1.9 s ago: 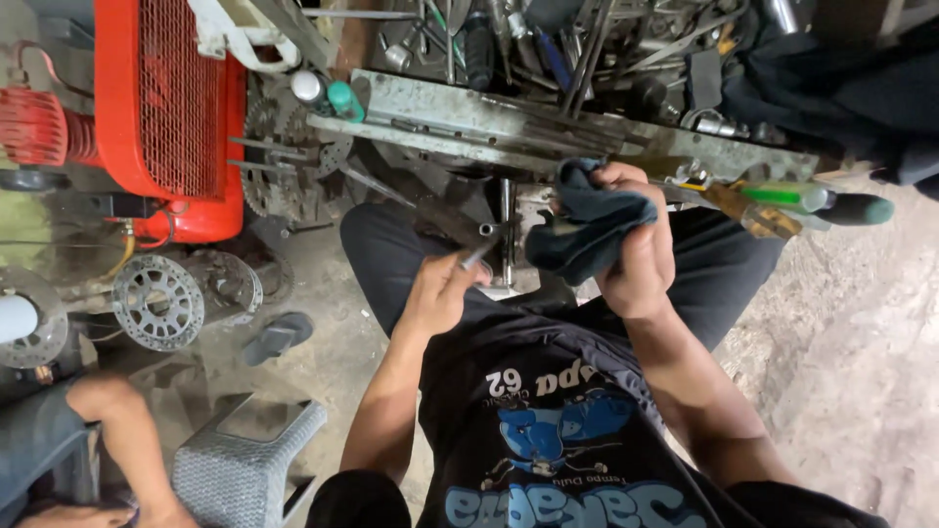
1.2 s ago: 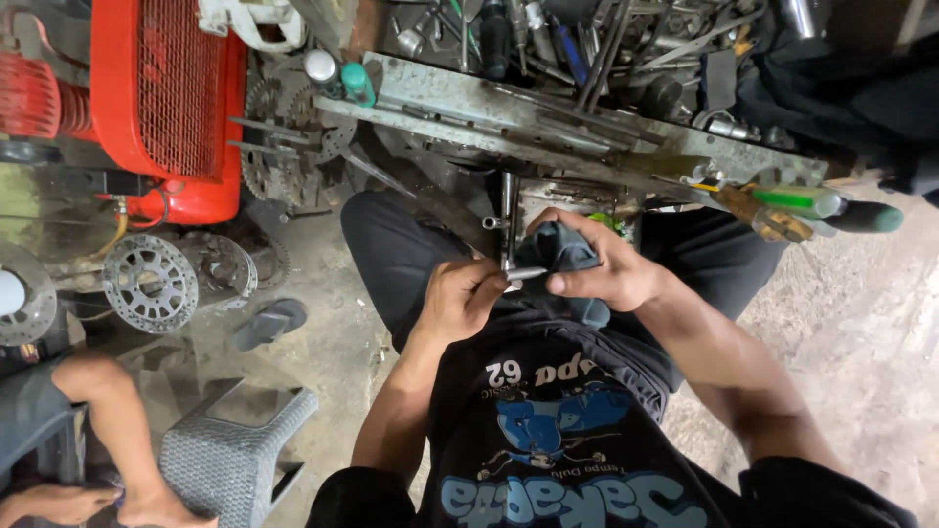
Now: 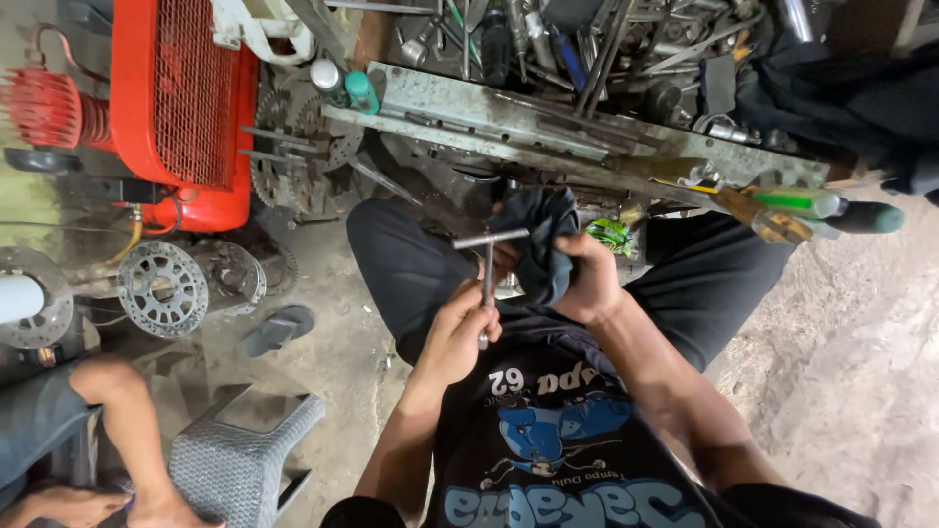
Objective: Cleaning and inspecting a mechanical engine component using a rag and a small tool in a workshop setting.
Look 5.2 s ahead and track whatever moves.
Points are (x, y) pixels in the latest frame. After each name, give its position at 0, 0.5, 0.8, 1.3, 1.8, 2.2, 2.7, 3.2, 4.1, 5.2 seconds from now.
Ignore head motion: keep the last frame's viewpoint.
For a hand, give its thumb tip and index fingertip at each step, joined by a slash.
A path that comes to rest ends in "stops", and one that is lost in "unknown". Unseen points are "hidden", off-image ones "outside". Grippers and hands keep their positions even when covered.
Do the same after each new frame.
dark blue-grey rag: (540, 242) (503, 253) (509, 256) (510, 253) (551, 262) (557, 258) (533, 235) (531, 221) (539, 245) (571, 240)
T-handle socket wrench: (487, 279) (487, 285) (474, 289) (507, 287) (523, 273) (536, 209) (532, 204) hidden hidden (561, 206)
left hand: (488, 311)/(504, 292) (485, 282)/(482, 278) (484, 280)/(487, 271) (499, 295)/(509, 305) (513, 304)/(511, 339) (517, 277)/(519, 307) (502, 278)/(520, 295) (552, 278)/(546, 269) (511, 270)/(522, 297) (506, 264)/(514, 262)
right hand: (563, 241)/(505, 208) (527, 245)/(507, 246) (535, 263)/(510, 248) (527, 231)/(507, 233) (561, 231)/(522, 251) (572, 244)/(529, 253) (557, 212)/(528, 210) (549, 196)/(532, 202) (549, 224)/(520, 218) (577, 217)/(541, 215)

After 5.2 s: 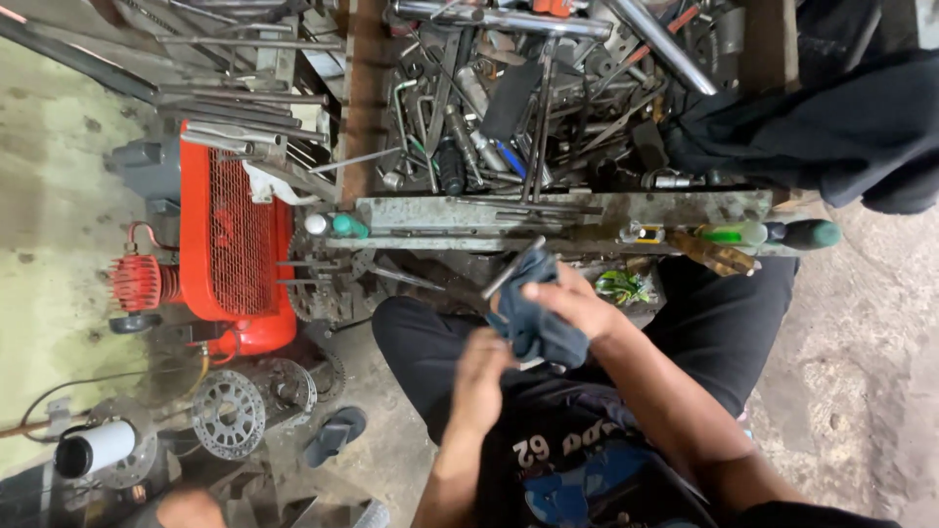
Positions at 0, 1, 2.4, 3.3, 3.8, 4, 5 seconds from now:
dark blue-grey rag: (534, 312) (526, 372) (522, 319) (510, 323) (538, 347) (526, 338) (508, 353)
T-handle socket wrench: (518, 286) (472, 330) (439, 322) (453, 313) (474, 325) (471, 315) (449, 316)
left hand: (498, 343)/(509, 340) (439, 336)/(446, 299) (421, 321)/(434, 315) (472, 310)/(470, 302) (490, 334)/(495, 323) (487, 325)/(487, 312) (447, 317)/(455, 306)
right hand: (530, 293)/(507, 296) (507, 363)/(513, 369) (543, 287)/(509, 298) (495, 346)/(501, 314) (521, 357)/(511, 347) (509, 351)/(507, 336) (503, 376)/(497, 329)

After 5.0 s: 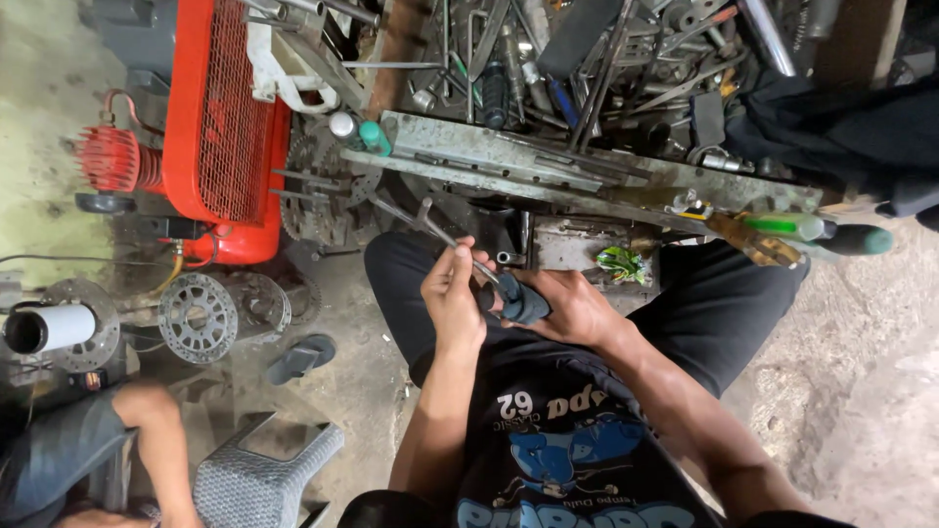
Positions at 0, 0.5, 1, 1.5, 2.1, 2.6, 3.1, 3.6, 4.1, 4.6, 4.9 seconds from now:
dark blue-grey rag: (521, 301) (522, 318) (557, 300) (521, 281) (558, 280) (561, 262) (560, 262) (559, 262) (559, 260) (551, 271) (536, 262)
T-handle socket wrench: (461, 251) (468, 260) (440, 267) (488, 290) (464, 260) (531, 148) (575, 101) (584, 65) (577, 58) (586, 92) (586, 92)
left hand: (460, 252)/(468, 242) (465, 253)/(478, 247) (435, 262)/(449, 252) (479, 293)/(492, 291) (468, 272)/(487, 267) (577, 163)/(550, 149) (596, 115)/(623, 102) (587, 114)/(607, 110) (581, 117)/(596, 117) (597, 123)/(634, 111) (515, 198)/(516, 189)
right hand: (511, 323)/(514, 274) (523, 327)/(511, 287) (543, 319)/(535, 291) (516, 277)/(523, 249) (545, 286)/(548, 262) (554, 257)/(561, 237) (553, 253)/(556, 235) (555, 253)/(558, 237) (553, 249)/(557, 232) (545, 255)/(551, 239) (543, 250)/(535, 232)

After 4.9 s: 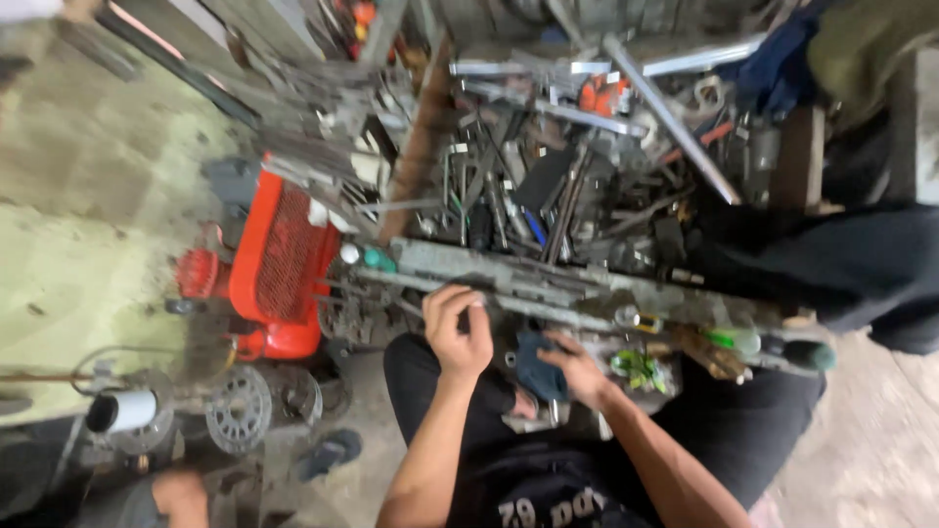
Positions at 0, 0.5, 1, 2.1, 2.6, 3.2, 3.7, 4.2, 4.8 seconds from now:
dark blue-grey rag: (538, 367) (526, 365) (527, 364) (503, 365) (517, 354) (476, 348) (504, 346) (518, 347) (524, 339)
left hand: (482, 302)/(480, 295) (528, 376)/(511, 347) (531, 384)/(513, 342) (475, 324)/(483, 319) (448, 320)/(454, 314) (413, 333)/(418, 326) (448, 333)/(444, 327) (463, 349)/(461, 325) (464, 332)/(461, 319)
right hand: (543, 356)/(539, 339) (540, 352)/(529, 342) (535, 375)/(531, 362) (556, 399)/(550, 397) (581, 338)/(536, 333) (527, 374)/(539, 342) (573, 362)/(576, 343) (590, 362)/(596, 342) (593, 353)/(603, 340)

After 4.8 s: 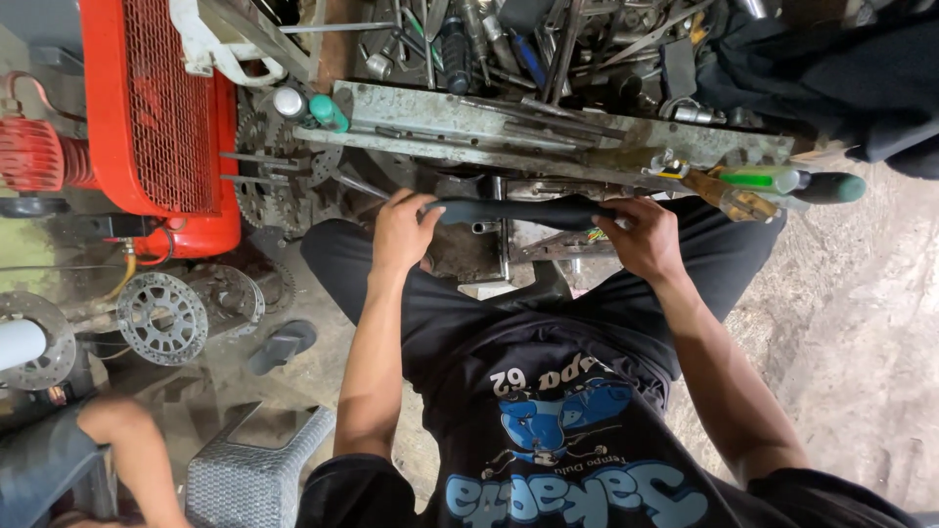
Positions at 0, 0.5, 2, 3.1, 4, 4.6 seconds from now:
dark blue-grey rag: (516, 213) (526, 226) (519, 252) (552, 232) (548, 215) (547, 217)
left hand: (441, 214)/(435, 198) (449, 204)/(455, 214) (500, 252)/(495, 223) (453, 158)/(443, 123) outside outside
right hand: (596, 219)/(606, 203) (605, 207)/(604, 205) (538, 261)/(547, 255) (546, 225)/(546, 232) (552, 209)/(549, 213) (550, 211)/(546, 213)

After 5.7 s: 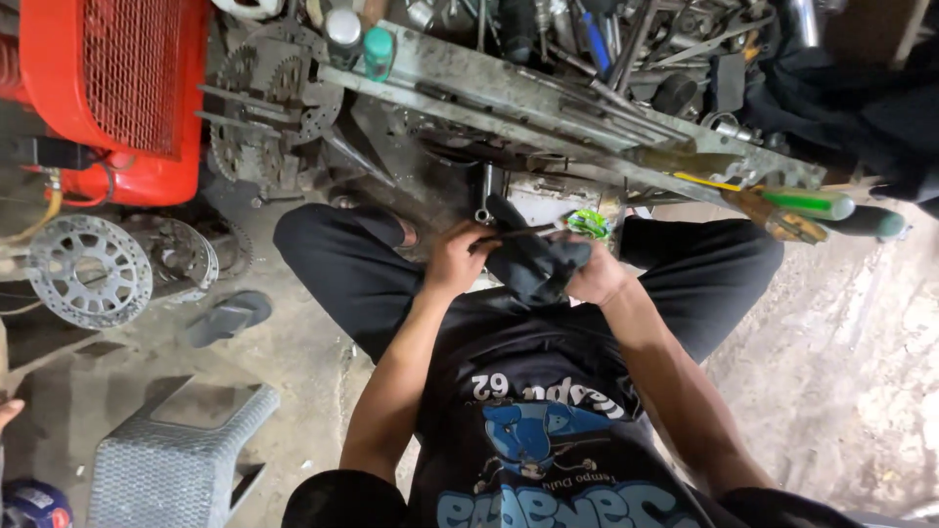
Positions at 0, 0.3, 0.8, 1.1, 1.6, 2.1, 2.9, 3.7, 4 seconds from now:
dark blue-grey rag: (533, 264) (526, 264) (522, 264) (514, 245) (515, 225) (512, 252) (517, 255) (519, 246) (526, 234)
thin dark metal rod tool: (521, 232) (530, 225) (528, 217) (530, 204) (522, 204) (519, 229) (519, 240) (501, 246) (527, 208)
left hand: (497, 242)/(493, 232) (497, 242)/(497, 231) (492, 236)/(494, 222) (489, 231)/(493, 217) (554, 345)/(561, 265) (593, 389)/(609, 346) (474, 248)/(505, 239) (514, 216)/(501, 217) (498, 230)/(493, 246)
right hand: (573, 230)/(556, 234) (539, 254)/(533, 244) (543, 247)/(526, 248) (522, 244)/(532, 249) (521, 247)/(529, 241) (519, 261)/(528, 245) (529, 259)/(535, 246) (517, 266)/(528, 259) (527, 256)/(541, 254)

